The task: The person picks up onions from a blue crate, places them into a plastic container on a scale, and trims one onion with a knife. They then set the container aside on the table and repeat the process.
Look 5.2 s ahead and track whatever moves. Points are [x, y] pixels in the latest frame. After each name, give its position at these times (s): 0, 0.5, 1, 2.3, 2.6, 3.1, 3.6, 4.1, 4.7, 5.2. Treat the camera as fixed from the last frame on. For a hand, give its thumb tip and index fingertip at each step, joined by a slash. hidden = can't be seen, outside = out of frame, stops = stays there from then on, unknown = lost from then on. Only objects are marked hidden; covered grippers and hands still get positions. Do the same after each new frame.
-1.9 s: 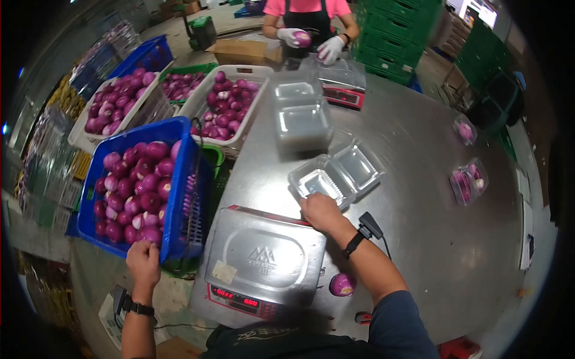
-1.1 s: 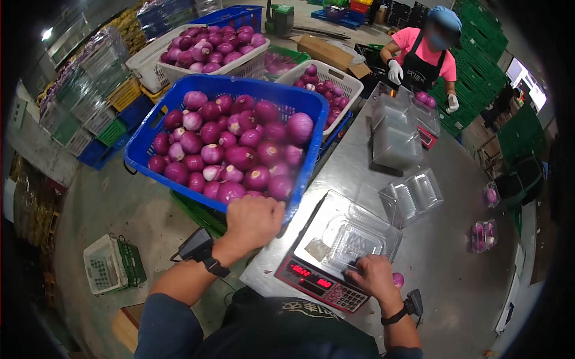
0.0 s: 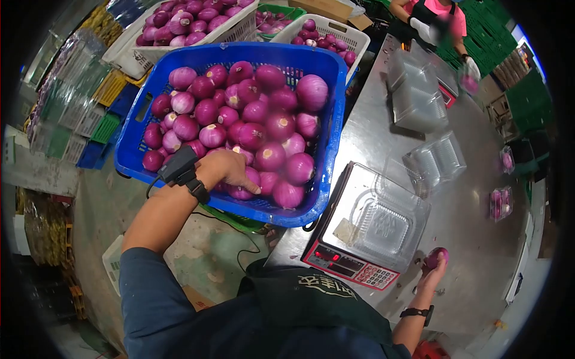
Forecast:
clear plastic clamshell container: [389, 212] [389, 212] [389, 212] [389, 212] [389, 212] [389, 212] [384, 207] [380, 230] [393, 244] [455, 223]
peeled red onion: [437, 258] [442, 263] [435, 260] [427, 252] [417, 246] [398, 228] [397, 234] [404, 240] [415, 258] [470, 235]
peeled red onion: hidden hidden hidden [219, 163] [356, 241] [380, 230] [378, 230] [387, 231] [404, 251] [472, 221]
left hand: [256, 195]/[237, 169] [216, 167]/[229, 153] [144, 111]/[141, 104] [190, 203]/[208, 120] [363, 278]/[374, 222] [382, 248]/[397, 221] [342, 247]/[337, 228] [360, 247]/[361, 239] [387, 258]/[386, 253] [364, 247]/[360, 238]
right hand: [440, 253]/[439, 253] [454, 263]/[445, 253] [448, 261]/[440, 251] [419, 269]/[439, 234] [405, 265]/[433, 236] [397, 243]/[415, 224] [432, 206]/[433, 201] [407, 279]/[425, 243] [426, 276]/[426, 258] [478, 241]/[469, 236]

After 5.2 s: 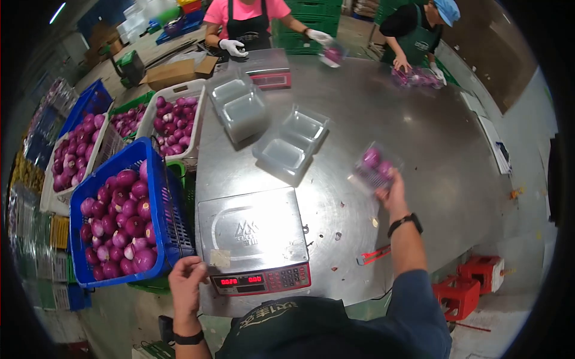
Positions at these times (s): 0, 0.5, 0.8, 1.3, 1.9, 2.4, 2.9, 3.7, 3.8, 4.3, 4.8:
clear plastic clamshell container: [376, 169] [412, 105] stops
clear plastic clamshell container: [292, 144] [290, 138] [288, 141] [242, 216] [242, 221] [242, 221] [242, 221] [242, 221] [242, 221] [246, 225] [236, 240]
peeled red onion: hidden hidden hidden [136, 226] [146, 237] [224, 241] [264, 241] [252, 236] [249, 239] [249, 245] [249, 249]
peeled red onion: hidden hidden [126, 180] [126, 180] [126, 180] [127, 178] [110, 183] [226, 250] [227, 252] [219, 250] [217, 250]
left hand: [203, 265]/[199, 260] [107, 279]/[106, 278] [82, 263]/[82, 263] [136, 229]/[124, 222] [111, 232]/[133, 242] [130, 180]/[117, 177] [103, 192]/[103, 172] [229, 265]/[218, 235] [230, 266]/[221, 237] [208, 279]/[199, 260] [198, 272]/[202, 266]
right hand: [393, 170]/[382, 173] [268, 165]/[273, 165] [276, 164]/[280, 162] [239, 256]/[241, 247] [128, 257]/[127, 219] [191, 248]/[216, 224] [231, 248]/[259, 226] [243, 252]/[246, 224] [242, 256]/[243, 229] [270, 219]/[282, 211] [274, 256]/[263, 226]

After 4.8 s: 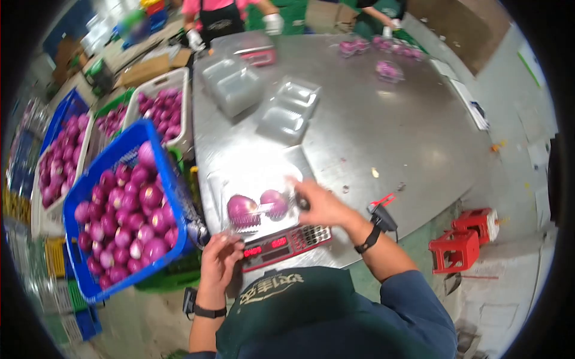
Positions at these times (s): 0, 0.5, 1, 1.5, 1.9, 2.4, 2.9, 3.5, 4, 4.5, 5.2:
clear plastic clamshell container: [258, 199] [287, 198] [354, 171] [407, 91] [407, 91] [407, 91] [407, 91] [407, 91] hidden hidden hidden
clear plastic clamshell container: [289, 109] [289, 109] [289, 109] [289, 109] [288, 107] [285, 109] [255, 184] [260, 182] stops
peeled red onion: [274, 204] [299, 198] [359, 173] hidden hidden hidden hidden hidden hidden hidden hidden
peeled red onion: [243, 210] [272, 202] [340, 165] hidden hidden hidden hidden hidden hidden hidden hidden
peeled red onion: [150, 195] [150, 195] [150, 195] [150, 195] [150, 195] [150, 195] [147, 199] [194, 187] [239, 187] [268, 194] [274, 195]
peeled red onion: hidden hidden hidden hidden hidden hidden hidden [125, 176] [130, 173] [143, 233] [255, 211]
left hand: [227, 239]/[229, 233] [262, 227]/[255, 213] [316, 204]/[309, 198] [246, 214]/[240, 209] [135, 243]/[128, 235] [137, 208]/[135, 193] [147, 206]/[145, 186] [137, 179]/[128, 168] [137, 176]/[128, 163] [151, 257]/[136, 201] [265, 221]/[254, 194]
right hand: [300, 206]/[287, 174] [322, 214]/[320, 203] [370, 168]/[360, 172] [359, 100]/[360, 97] [273, 130]/[278, 130] [274, 134]/[283, 131] [239, 229]/[242, 214] [196, 166]/[187, 179] [260, 163]/[225, 173] [269, 215]/[264, 170] [281, 211]/[269, 180]

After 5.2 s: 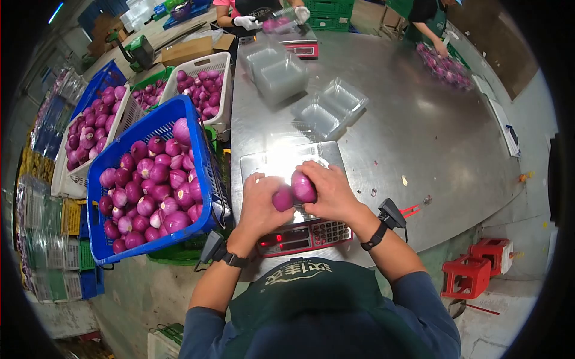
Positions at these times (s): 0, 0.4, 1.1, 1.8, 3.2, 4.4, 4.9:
clear plastic clamshell container: [291, 167] [291, 167] [294, 178] [313, 192] hidden hidden hidden
clear plastic clamshell container: [330, 109] [330, 109] [330, 109] [330, 109] [330, 110] [289, 185] [292, 176]
peeled red onion: [304, 186] [306, 189] [305, 187] [323, 188] hidden hidden hidden
peeled red onion: [282, 198] [278, 196] [278, 198] [298, 195] hidden hidden hidden
peeled red onion: [177, 223] [177, 223] [177, 223] [177, 223] [177, 223] [161, 204] [186, 192]
left hand: [290, 211]/[284, 181] [277, 212]/[257, 185] [262, 222]/[266, 215] [284, 215]/[280, 203] [151, 225]/[149, 228] [158, 210]/[163, 199] [155, 187]/[162, 189]
right hand: [307, 203]/[301, 170] [318, 188]/[324, 167] [331, 168]/[326, 137] [351, 207]/[351, 192] [309, 125]/[314, 128] [229, 215]/[232, 196] [177, 217]/[195, 159]

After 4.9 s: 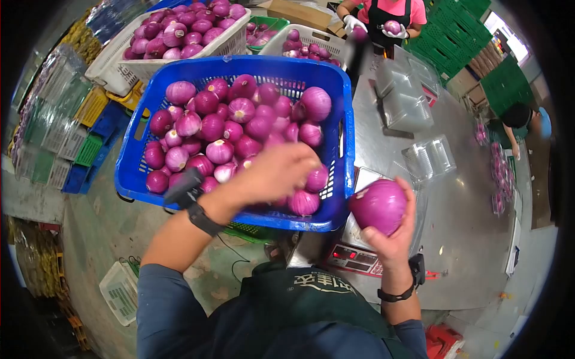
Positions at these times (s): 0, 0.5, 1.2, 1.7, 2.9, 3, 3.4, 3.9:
clear plastic clamshell container: [386, 211] [386, 211] [386, 211] [386, 211] [383, 211] [388, 208] [381, 221] [394, 228]
peeled red onion: [380, 206] [397, 217] [394, 232] [394, 232] [394, 232] [394, 232] [387, 230] [402, 235]
peeled red onion: hidden [278, 166] [339, 166] [415, 258] [406, 230] [406, 230] [407, 229] [419, 236]
left hand: [314, 165]/[315, 171] [284, 185]/[288, 155] [343, 202]/[344, 129] [409, 281]/[430, 246] [372, 247]/[362, 230] [376, 250]/[368, 236] [366, 241]/[363, 240] [385, 246]/[383, 232]
right hand: [364, 230]/[398, 176] [382, 225]/[411, 205] [430, 239]/[433, 233] [420, 280]/[427, 240] [428, 212]/[431, 205] [428, 207]/[429, 197] [409, 266]/[421, 238] [430, 264]/[429, 249]

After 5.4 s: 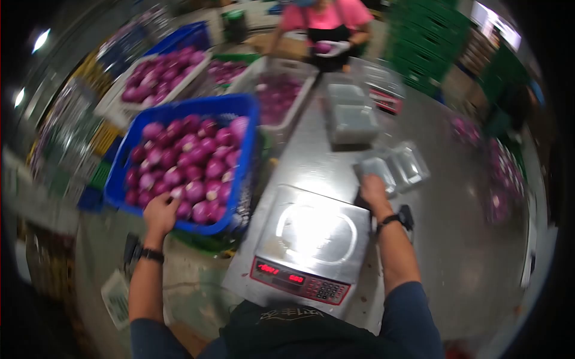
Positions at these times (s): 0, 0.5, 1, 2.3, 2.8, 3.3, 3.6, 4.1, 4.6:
clear plastic clamshell container: [392, 171] [390, 167] [320, 233] [331, 232] stops
peeled red onion: hidden [222, 193] [225, 193] [271, 255] [208, 254] [233, 263] [314, 254] [306, 233] [298, 245]
peeled red onion: hidden hidden hidden [190, 150] [208, 219] [258, 229] [336, 224] [327, 241] [319, 256]
left hand: [178, 199]/[172, 200] [180, 203]/[177, 206] [225, 208]/[234, 181] [193, 153]/[201, 145] [165, 221]/[168, 191] [165, 201]/[172, 180] [132, 158]/[131, 153] [152, 169]/[145, 155] [126, 149]/[130, 143]
right hand: [363, 184]/[364, 185] [372, 188]/[380, 190] [275, 265]/[285, 251] [258, 255]/[288, 238] [207, 242]/[216, 224] [239, 234]/[250, 215] [314, 224]/[339, 207] [289, 243]/[310, 218] [357, 240]/[356, 240]

